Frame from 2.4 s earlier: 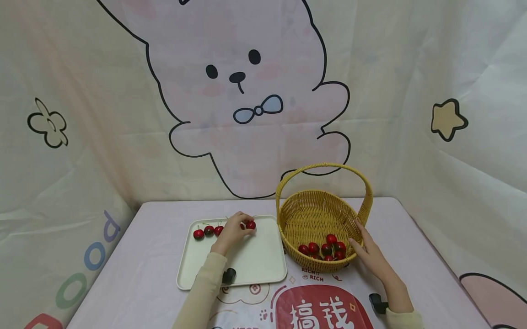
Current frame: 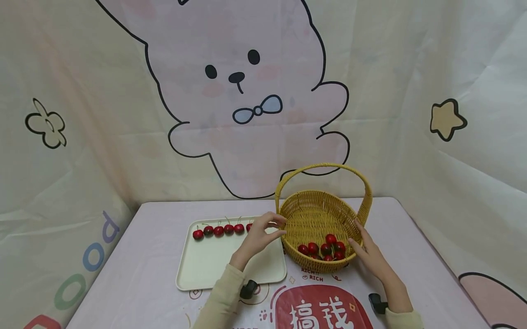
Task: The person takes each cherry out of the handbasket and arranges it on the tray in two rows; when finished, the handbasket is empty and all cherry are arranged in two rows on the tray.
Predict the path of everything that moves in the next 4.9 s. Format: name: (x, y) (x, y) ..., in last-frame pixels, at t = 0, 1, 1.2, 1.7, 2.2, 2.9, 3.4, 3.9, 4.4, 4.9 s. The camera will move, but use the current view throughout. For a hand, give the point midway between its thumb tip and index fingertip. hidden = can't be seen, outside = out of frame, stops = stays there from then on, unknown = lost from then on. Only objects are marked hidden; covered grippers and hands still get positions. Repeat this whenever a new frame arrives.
red cherry: (330, 239) (330, 239) (330, 239) (330, 239) (330, 239) (331, 238) (331, 238) (331, 232) (333, 225) (331, 223)
left hand: (290, 229) (334, 225) (336, 226) (335, 228) (337, 234) (337, 239) (338, 241) (338, 235) (340, 228) (339, 226)

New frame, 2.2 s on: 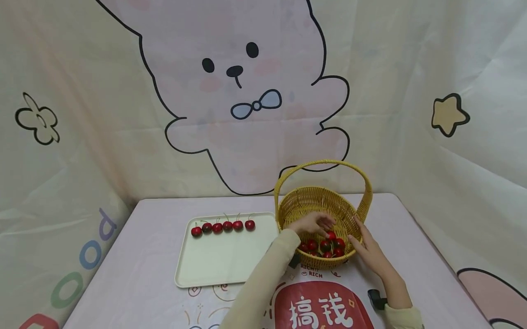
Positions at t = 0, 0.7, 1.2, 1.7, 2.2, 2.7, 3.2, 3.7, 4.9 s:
red cherry: (331, 236) (331, 235) (331, 234) (331, 229) (332, 222) (331, 220) (328, 224) (323, 229) (286, 242)
left hand: (336, 231) (337, 236) (338, 237) (338, 232) (340, 225) (339, 223) (335, 227) (328, 230) (292, 246)

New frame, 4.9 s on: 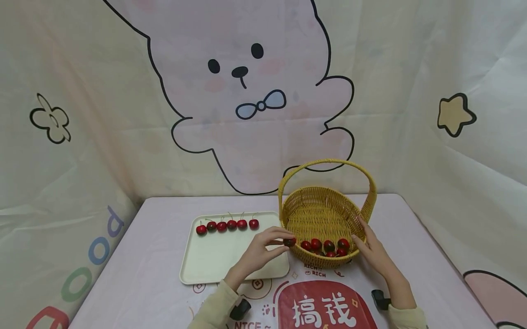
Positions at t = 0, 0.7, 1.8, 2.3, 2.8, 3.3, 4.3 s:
red cherry: (289, 240) (269, 231) (264, 222) stops
left hand: (295, 244) (275, 233) (270, 225) (269, 225) (270, 221) (279, 220) (335, 237)

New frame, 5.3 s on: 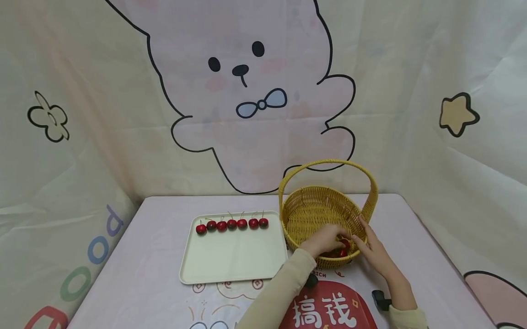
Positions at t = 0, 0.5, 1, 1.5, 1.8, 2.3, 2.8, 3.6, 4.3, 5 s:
red cherry: (345, 244) (346, 245) (346, 244) (345, 235) (347, 227) (346, 226) (332, 232) (310, 232) (282, 219) (268, 221)
left hand: (354, 244) (355, 245) (353, 245) (354, 235) (355, 229) (354, 228) (340, 233) (317, 234) (287, 220) (274, 222)

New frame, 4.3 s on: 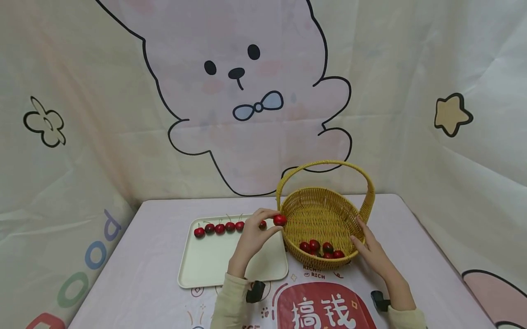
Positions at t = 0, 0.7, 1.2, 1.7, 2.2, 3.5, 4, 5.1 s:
red cherry: (280, 220) (266, 223) (269, 221) (269, 221) (270, 221) (271, 223) (271, 224) hidden
left hand: (285, 222) (272, 224) (274, 221) (274, 222) (275, 222) (274, 224) (274, 223) (295, 231)

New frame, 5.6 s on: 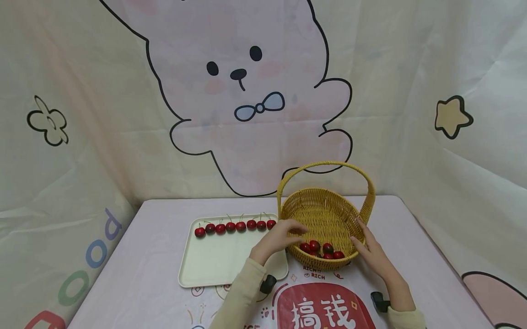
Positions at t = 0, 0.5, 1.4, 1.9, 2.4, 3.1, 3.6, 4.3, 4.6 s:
red cherry: (305, 247) (305, 247) (306, 247) (307, 247) (309, 245) (313, 239) (312, 234) (306, 231) (304, 231)
left hand: (311, 237) (314, 241) (313, 248) (312, 249) (315, 248) (319, 242) (318, 235) (314, 232) (313, 233)

